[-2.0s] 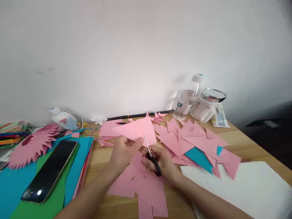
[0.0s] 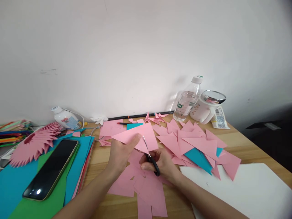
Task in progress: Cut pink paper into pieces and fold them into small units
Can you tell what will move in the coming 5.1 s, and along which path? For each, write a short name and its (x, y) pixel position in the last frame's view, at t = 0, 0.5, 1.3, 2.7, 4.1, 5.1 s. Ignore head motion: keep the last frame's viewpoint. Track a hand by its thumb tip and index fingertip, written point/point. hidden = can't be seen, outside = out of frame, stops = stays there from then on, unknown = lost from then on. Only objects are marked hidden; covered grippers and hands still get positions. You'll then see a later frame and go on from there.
black-handled scissors: (151, 158) (151, 157) (151, 157) (152, 156) (154, 207) (152, 150)
pink paper triangle: (138, 136) (138, 137) (137, 138) (136, 141) (161, 136) hidden
left hand: (140, 135)/(138, 137) (141, 136)/(140, 139) (143, 136)/(142, 142) (145, 141)/(143, 145) (173, 142)/(166, 142) (135, 149)/(126, 140)
right hand: (141, 172)/(143, 161) (141, 167)/(141, 153) (141, 166)/(146, 156) (140, 164)/(146, 153) outside (148, 148)/(144, 149)

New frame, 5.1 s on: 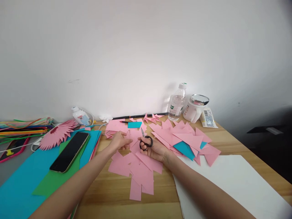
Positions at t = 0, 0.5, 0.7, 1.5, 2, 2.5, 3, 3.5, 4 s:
black-handled scissors: (145, 139) (144, 140) (147, 139) (140, 144) (141, 140) stops
large folded pink paper: (144, 155) (145, 154) (134, 143) (132, 114) (135, 117) stops
left hand: (133, 141)/(127, 134) (139, 138)/(131, 139) (132, 136)/(125, 136) (130, 118)/(127, 121) (135, 124)/(135, 128) stops
right hand: (141, 137)/(140, 139) (140, 139)/(141, 142) (144, 136)/(141, 138) (135, 152)/(132, 142) (137, 143)/(134, 137) (137, 144)/(133, 138) stops

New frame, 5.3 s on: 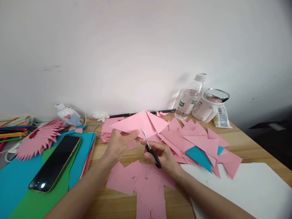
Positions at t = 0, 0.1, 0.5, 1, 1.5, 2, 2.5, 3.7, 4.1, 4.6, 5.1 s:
large folded pink paper: (139, 124) (139, 124) (138, 124) (141, 127) (141, 127) (141, 127) (139, 128) (139, 130) (139, 130) (139, 133) (139, 133)
left hand: (140, 131)/(140, 132) (140, 132)/(140, 132) (140, 132)/(140, 135) (142, 137)/(141, 142) (143, 136)/(142, 140) (143, 137)/(143, 143) (140, 128)/(138, 133) (139, 130)/(138, 136) (140, 131)/(139, 136) (143, 133)/(141, 140) (144, 134)/(143, 136)
right hand: (144, 157)/(140, 146) (144, 156)/(140, 146) (144, 157)/(140, 147) (143, 158)/(148, 150) (144, 159)/(151, 151) (144, 156)/(149, 151) (144, 159)/(149, 151) (145, 157)/(147, 149) (146, 158)/(147, 149) (146, 155)/(145, 147) (145, 156)/(151, 150)

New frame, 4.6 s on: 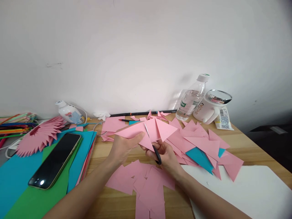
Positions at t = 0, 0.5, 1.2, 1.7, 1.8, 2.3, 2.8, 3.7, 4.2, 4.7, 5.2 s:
black-handled scissors: (154, 147) (154, 147) (154, 146) (155, 146) (155, 146) (154, 147) (154, 145) (146, 163) (144, 168) (149, 149) (149, 150)
large folded pink paper: (140, 132) (140, 132) (140, 134) (140, 134) (140, 134) (140, 135) (140, 135) (177, 135) hidden hidden hidden
pointed pink paper piece: hidden hidden hidden hidden hidden hidden hidden hidden (156, 132) (128, 108) (129, 114)
left hand: (144, 133)/(142, 139) (145, 133)/(144, 135) (147, 135)/(149, 135) (146, 135)/(143, 140) (146, 135)/(144, 140) (143, 130)/(149, 135) (144, 130)/(151, 133) (174, 142)/(173, 135) (151, 127)/(158, 124) (132, 115)/(123, 116) (134, 122)/(128, 126)
right hand: (146, 154)/(146, 146) (146, 155)/(152, 150) (145, 155)/(154, 143) (146, 154)/(152, 142) (147, 154)/(152, 142) (146, 155)/(151, 141) (146, 155)/(152, 141) (143, 166)/(139, 166) (144, 177)/(138, 175) (145, 158)/(142, 149) (144, 160)/(143, 147)

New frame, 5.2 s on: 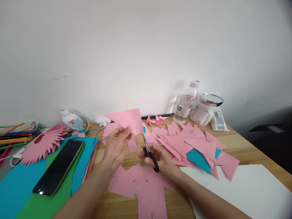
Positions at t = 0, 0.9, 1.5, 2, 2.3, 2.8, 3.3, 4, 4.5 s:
pointed pink paper piece: (129, 120) (134, 125) (134, 125) (133, 125) (136, 128) (136, 128) (136, 128) (137, 129) (140, 132)
left hand: (133, 127)/(128, 131) (143, 134)/(139, 133) (142, 135)/(138, 134) (141, 132)/(139, 134) (144, 135)/(142, 138) (144, 135)/(142, 138) (144, 135)/(141, 138) (142, 134)/(142, 139) (146, 137)/(146, 141)
right hand: (144, 163)/(143, 150) (144, 160)/(143, 152) (144, 158)/(144, 153) (143, 158)/(144, 153) (144, 161)/(145, 153) (144, 162)/(145, 153) (144, 158)/(145, 154) (144, 161)/(146, 151) (144, 161)/(151, 155)

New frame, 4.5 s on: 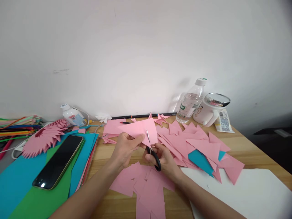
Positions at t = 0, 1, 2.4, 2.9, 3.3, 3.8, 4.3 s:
black-handled scissors: (152, 152) (153, 152) (155, 152) (155, 152) (155, 151) (156, 152) (151, 159)
pointed pink paper piece: (141, 130) (143, 131) (143, 136) (143, 136) (143, 136) (143, 139) (133, 134)
left hand: (147, 135)/(147, 140) (148, 136)/(149, 138) (146, 133)/(144, 140) (146, 134)/(144, 140) (146, 134)/(144, 140) (149, 136)/(148, 144) (137, 130)/(135, 132)
right hand: (145, 160)/(151, 153) (146, 158)/(149, 153) (145, 159)/(150, 153) (145, 157)/(151, 152) (145, 158)/(151, 149) (144, 155)/(152, 146) (144, 168)/(144, 145)

